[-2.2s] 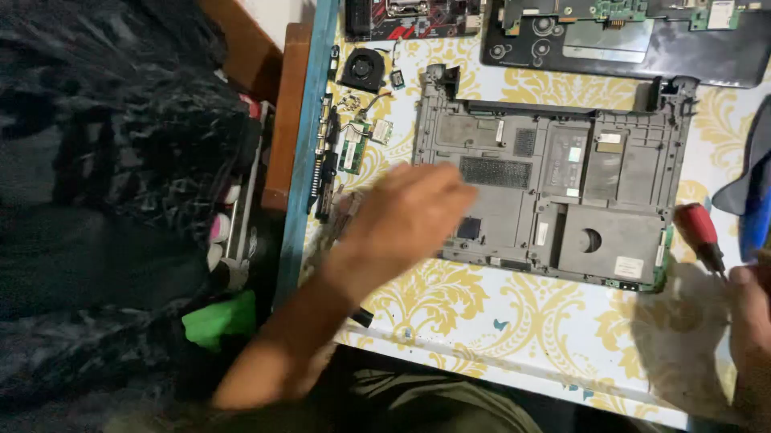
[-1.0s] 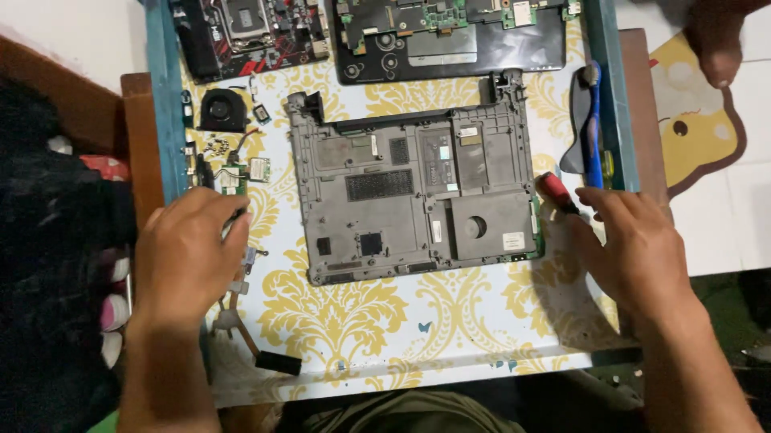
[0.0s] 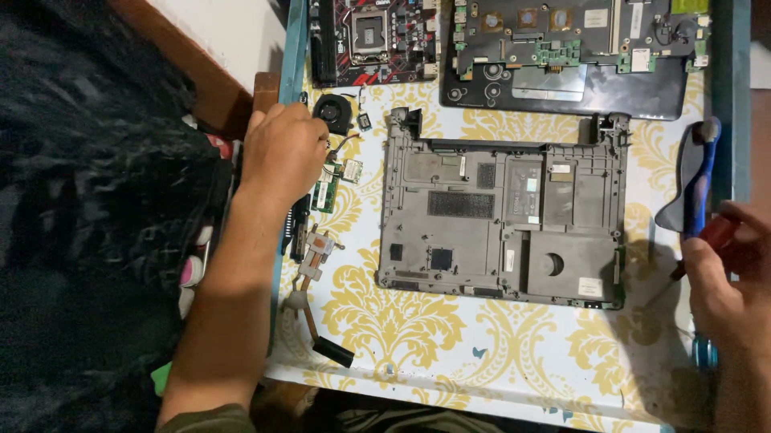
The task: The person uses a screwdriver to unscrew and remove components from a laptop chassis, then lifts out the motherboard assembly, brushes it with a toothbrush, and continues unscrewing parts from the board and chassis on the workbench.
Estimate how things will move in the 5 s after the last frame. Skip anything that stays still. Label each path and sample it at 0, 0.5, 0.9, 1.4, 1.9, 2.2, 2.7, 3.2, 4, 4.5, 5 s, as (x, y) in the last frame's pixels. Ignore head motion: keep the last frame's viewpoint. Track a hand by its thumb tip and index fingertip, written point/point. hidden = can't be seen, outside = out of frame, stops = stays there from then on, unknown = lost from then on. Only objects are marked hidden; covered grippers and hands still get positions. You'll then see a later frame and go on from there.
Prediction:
red-handled screwdriver: (711, 238) (737, 248) outside outside outside outside outside outside outside outside outside
tiny screw: hidden hidden hidden (579, 291) (625, 318) (628, 312) (630, 310) (624, 282) (646, 261) (651, 249) (707, 260)
left hand: (317, 138)/(319, 144) (332, 141)/(321, 141) (352, 134)/(349, 134) (563, 296)/(570, 283) (604, 329)/(605, 308) (608, 325)/(608, 303) (607, 321)/(607, 296) (604, 296)/(603, 275) (629, 278)/(641, 261) (619, 284)/(643, 232) (639, 314)/(652, 256)
right hand: (695, 246)/(730, 205) (721, 250)/(760, 216) (757, 256)/outside outside outside outside outside outside outside outside outside

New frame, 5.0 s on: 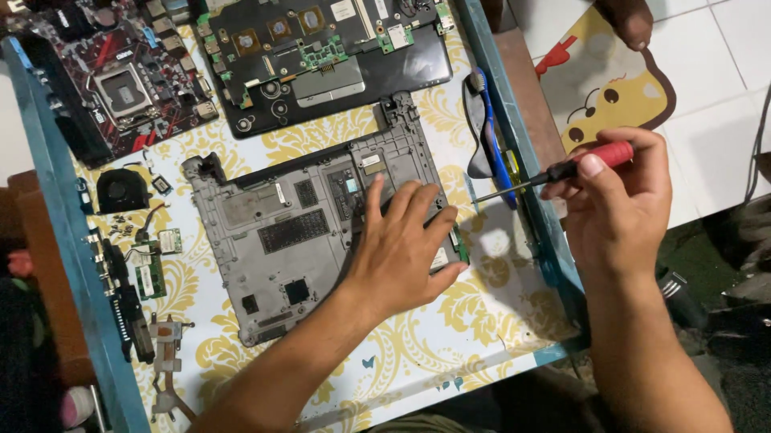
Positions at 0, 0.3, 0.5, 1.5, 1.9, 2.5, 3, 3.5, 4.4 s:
red-handled screwdriver: (582, 164) (576, 164) (566, 169) (514, 194) (489, 226) (462, 220) (479, 207) (482, 213) (489, 216)
tiny screw: (473, 201) (472, 209) (467, 218) (456, 224) hidden hidden hidden hidden hidden
left hand: (461, 263)/(449, 211) (460, 263)/(450, 210) (459, 263)/(449, 211) (456, 263)/(449, 207) (458, 266)/(448, 207) (459, 264)/(445, 208) (461, 262)/(443, 204) (463, 257)/(446, 209) (465, 258)/(460, 188)
right hand: (591, 163)/(612, 136) (581, 162)/(596, 136) (566, 169)/(585, 140) (501, 204)/(524, 171) (474, 237)/(483, 213) (464, 231)/(437, 187) (467, 202)/(464, 159) (462, 213)/(465, 182) (466, 212)/(466, 176)

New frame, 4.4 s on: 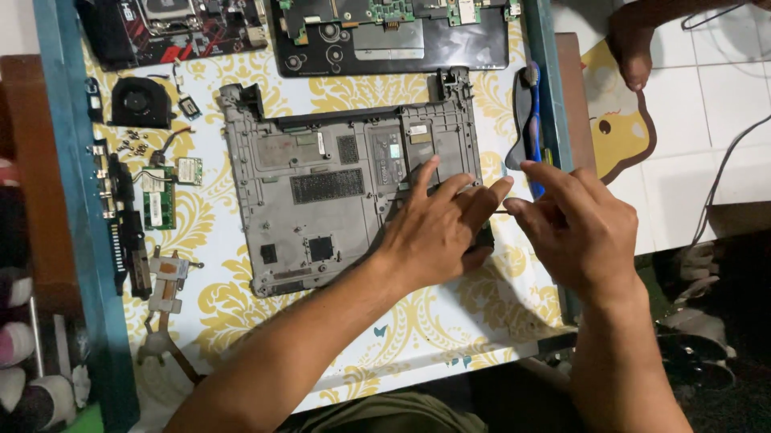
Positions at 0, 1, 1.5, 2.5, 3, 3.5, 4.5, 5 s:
red-handled screwdriver: (540, 210) (537, 203) (532, 207) (522, 193) (527, 197) (536, 205) (537, 209) (574, 214)
left hand: (486, 248)/(506, 178) (476, 236)/(475, 219) (466, 235)/(463, 232) (464, 233)/(468, 211) (351, 165)/(353, 165) (95, 159)/(91, 150) (101, 143)/(98, 138) (220, 186)/(222, 181)
right hand: (513, 202)/(528, 167) (534, 207)/(533, 174) (511, 218)/(525, 199) (509, 206)/(518, 180) (517, 208)/(526, 179) (525, 220)/(527, 189) (522, 218)/(527, 194) (567, 220)/(597, 192)

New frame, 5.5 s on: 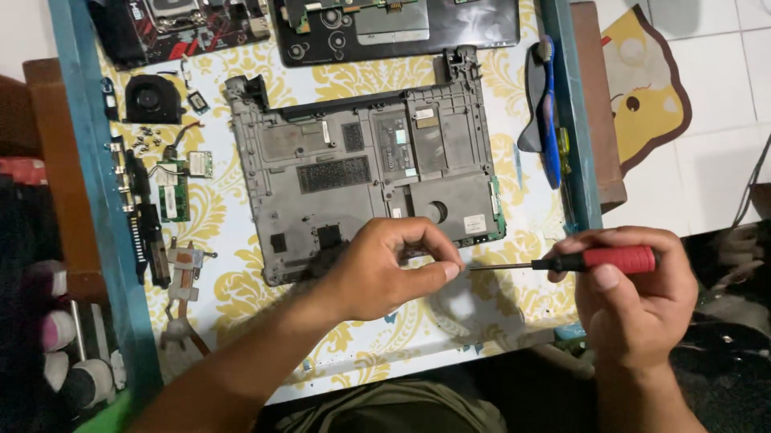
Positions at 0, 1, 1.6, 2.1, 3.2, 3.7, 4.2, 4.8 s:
red-handled screwdriver: (599, 260) (598, 269) (588, 278) (533, 264) (491, 237) (504, 244) (491, 239) (493, 242)
left hand: (449, 274)/(452, 269) (451, 280)/(456, 272) (459, 269)/(463, 264) (456, 254)/(467, 251) (474, 256)/(495, 197) (479, 258)/(482, 229) (470, 256)/(483, 216) (475, 246)/(479, 236)
right hand: (602, 271)/(614, 238) (599, 283)/(614, 250) (571, 294)/(605, 258) (512, 274)/(530, 244) (475, 251)/(486, 214) (476, 263)/(501, 215) (496, 250)/(489, 232) (496, 258)/(496, 226)

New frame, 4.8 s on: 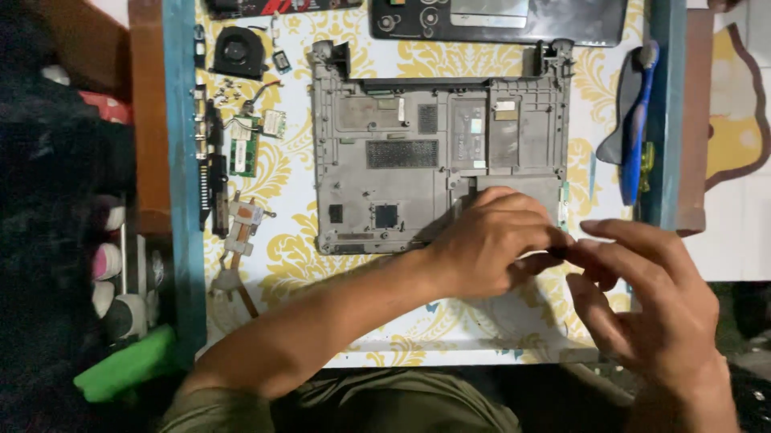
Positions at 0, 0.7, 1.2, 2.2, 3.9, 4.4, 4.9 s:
red-handled screwdriver: (581, 259) (594, 268) (588, 272) (608, 249) (617, 258) (666, 263) (626, 260)
left hand: (555, 258)/(561, 248) (562, 276)/(599, 216) (502, 242)/(565, 210) (359, 106)/(370, 95) (219, 75)/(217, 69) outside (465, 244)/(470, 238)
right hand: (578, 276)/(591, 243) (581, 275)/(589, 249) (574, 279)/(586, 259) (590, 261)/(659, 219) (595, 268)/(667, 231) (649, 266)/(718, 230) (598, 268)/(681, 246)

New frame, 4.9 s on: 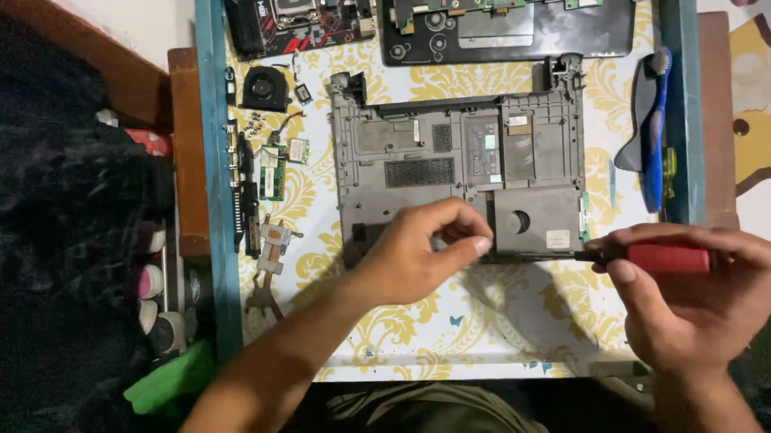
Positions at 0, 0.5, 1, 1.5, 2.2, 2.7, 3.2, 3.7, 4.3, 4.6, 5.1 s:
red-handled screwdriver: (644, 257) (638, 245) (657, 234) (668, 237) (658, 241) (714, 249) (640, 247) (629, 249) (628, 238) (630, 229) (625, 226)
gray laptop bottom chassis: (459, 180) (459, 180) (459, 180) (459, 180) (459, 180) (459, 180) (459, 180) (463, 200) (476, 198) stops
tiny screw: (492, 244) (494, 237) (382, 165) hidden hidden hidden hidden hidden hidden hidden hidden
left hand: (479, 248)/(483, 242) (483, 244)/(487, 238) (374, 168)/(380, 163) (246, 122)/(264, 88) (258, 106)/(264, 100) (297, 142)/(296, 125) (348, 210)/(330, 205) (363, 207)/(336, 208) (260, 156)/(259, 154) (249, 162)/(252, 155) (290, 171)/(294, 141)
right hand: (618, 268)/(700, 239) (630, 255)/(676, 230) (650, 240)/(689, 213) (661, 242)/(697, 212) (649, 246)/(688, 217) (721, 238)/(739, 199) (612, 252)/(606, 222) (597, 253)/(603, 238) (597, 241)/(612, 218) (606, 234)/(619, 205) (610, 237)/(625, 199)

